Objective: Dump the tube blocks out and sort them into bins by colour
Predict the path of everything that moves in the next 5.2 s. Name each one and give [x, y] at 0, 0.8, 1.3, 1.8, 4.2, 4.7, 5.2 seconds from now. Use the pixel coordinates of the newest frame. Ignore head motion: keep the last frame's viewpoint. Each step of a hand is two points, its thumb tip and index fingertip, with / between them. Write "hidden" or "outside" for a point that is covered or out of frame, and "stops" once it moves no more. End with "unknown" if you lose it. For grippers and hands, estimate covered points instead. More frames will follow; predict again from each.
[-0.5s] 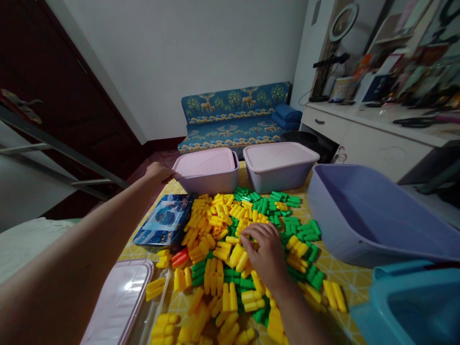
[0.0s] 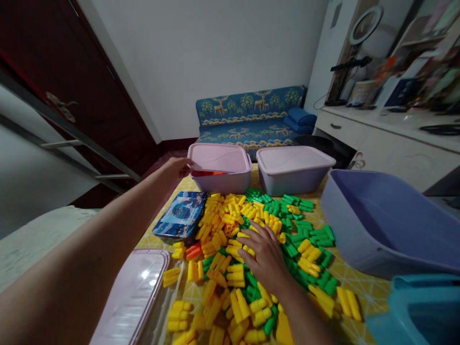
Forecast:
pink plastic lid: [219, 158] [148, 184] [141, 220] [121, 329] stops
small lilac bin: [221, 179] [221, 179] [221, 179] [221, 179] [254, 238] [279, 219] [276, 216]
heap of red tube blocks: [218, 173] [218, 173] [218, 173] [218, 173] [355, 249] [347, 324] [347, 324]
left hand: [194, 163]/[192, 162] [108, 185]/[116, 177] unknown
right hand: [240, 249]/[235, 241] [225, 209]/[228, 203] [226, 208]/[229, 202] [231, 194]/[231, 189] [293, 248]/[277, 230] [329, 225]/[320, 219] [320, 226]/[307, 222]

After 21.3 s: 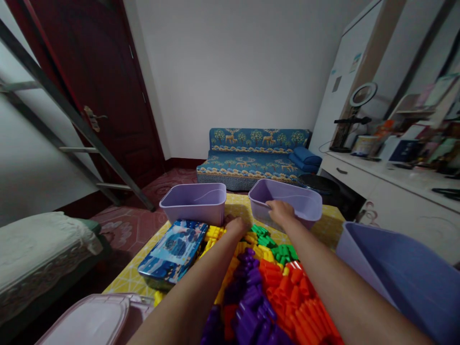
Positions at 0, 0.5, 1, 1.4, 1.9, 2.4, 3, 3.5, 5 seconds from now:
small lilac bin: [285, 204] [276, 202] [258, 207] [258, 208] [258, 208] [257, 209] stops
left hand: [251, 223]/[246, 222] [269, 244]/[268, 231] [274, 261]/[280, 251] [216, 204]/[220, 194] [213, 205]/[213, 210] [221, 210]/[216, 210] [255, 256]/[258, 242] [259, 266]/[259, 248] [259, 266]/[260, 250]
right hand: [271, 211]/[265, 208] [264, 213]/[258, 210] [251, 219]/[246, 216] [251, 220]/[245, 219] [251, 221]/[245, 219] [243, 224]/[246, 218] [245, 228]/[244, 212] unknown

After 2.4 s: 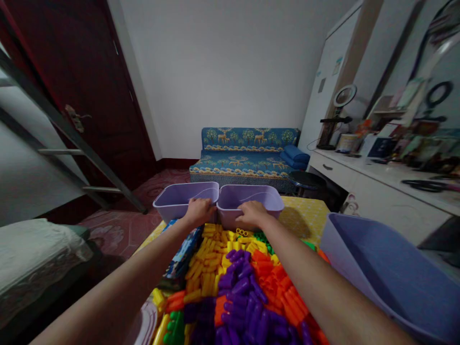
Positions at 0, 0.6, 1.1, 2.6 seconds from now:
left hand: [216, 208]/[211, 208] [249, 249]/[251, 237] [252, 258]/[252, 242] [253, 258]/[253, 243]

